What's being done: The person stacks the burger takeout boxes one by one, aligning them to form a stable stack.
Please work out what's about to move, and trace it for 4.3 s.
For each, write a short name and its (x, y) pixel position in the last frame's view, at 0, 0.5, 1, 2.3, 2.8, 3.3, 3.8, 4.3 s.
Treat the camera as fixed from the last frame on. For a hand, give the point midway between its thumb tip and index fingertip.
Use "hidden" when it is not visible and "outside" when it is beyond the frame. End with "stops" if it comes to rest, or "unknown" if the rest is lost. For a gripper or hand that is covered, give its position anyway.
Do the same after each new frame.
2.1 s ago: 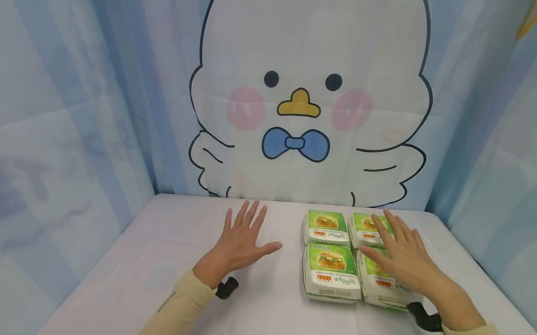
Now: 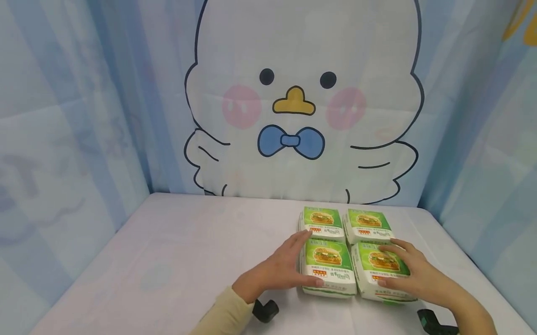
green and white burger box: (328, 268) (327, 268) (321, 269) (292, 254) (281, 253) (277, 262) stops
green and white burger box: (383, 272) (383, 273) (383, 273) (381, 273) (378, 273) (378, 273) (377, 272) (373, 265)
left hand: (319, 252) (319, 257) (314, 257) (284, 245) (272, 245) (270, 250) stops

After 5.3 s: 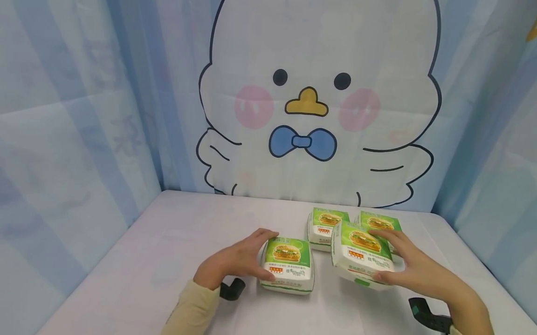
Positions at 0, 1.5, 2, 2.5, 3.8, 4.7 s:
green and white burger box: (362, 255) (330, 248) (316, 247) (305, 249) (295, 249) (295, 250)
left hand: (280, 253) (282, 250) (282, 250) (282, 250) (285, 237) (283, 236)
right hand: (370, 248) (336, 245) (324, 246) (318, 244) (311, 242) (337, 230)

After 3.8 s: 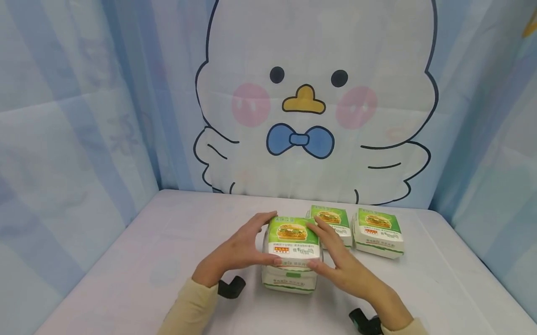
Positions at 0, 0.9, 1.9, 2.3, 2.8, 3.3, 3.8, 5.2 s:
green and white burger box: (378, 233) (378, 233) (378, 233) (376, 231) (377, 234) (381, 241) (383, 245) (382, 250)
right hand: (309, 240) (334, 228) (371, 221) (374, 224) (368, 234) (370, 243) (381, 239) (391, 246)

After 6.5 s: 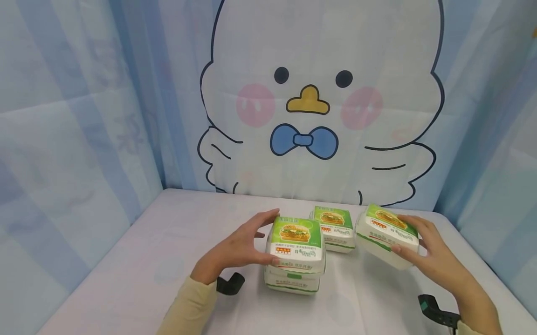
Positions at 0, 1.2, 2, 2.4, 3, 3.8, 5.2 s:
green and white burger box: (387, 236) (363, 227) (352, 224) (340, 224) (326, 225) (310, 226) (301, 226)
right hand: (393, 229) (370, 221) (359, 220) (350, 221) (338, 227) (327, 224) (344, 211)

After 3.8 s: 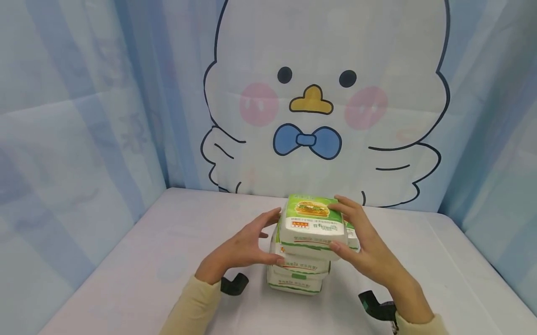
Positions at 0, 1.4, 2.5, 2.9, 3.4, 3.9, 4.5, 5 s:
green and white burger box: (336, 230) (336, 230) (336, 231) (339, 234) (347, 243) (351, 247) (354, 248) (358, 240)
left hand: (286, 232) (283, 220) (286, 217) stops
right hand: (330, 224) (347, 211) (333, 235) (336, 236) (343, 240) (347, 242) (354, 245) (359, 237)

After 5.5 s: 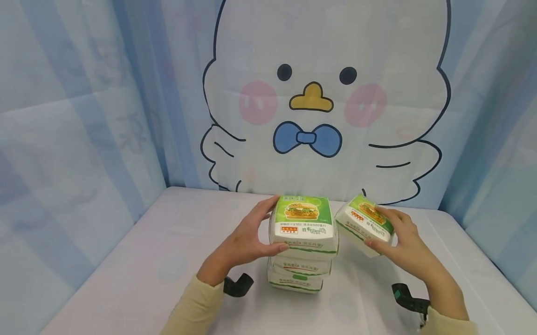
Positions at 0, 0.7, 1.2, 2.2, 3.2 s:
green and white burger box: (364, 225) (365, 213) (366, 204) (336, 187) (312, 190)
right hand: (370, 222) (373, 209) (375, 202) (348, 188) (321, 190)

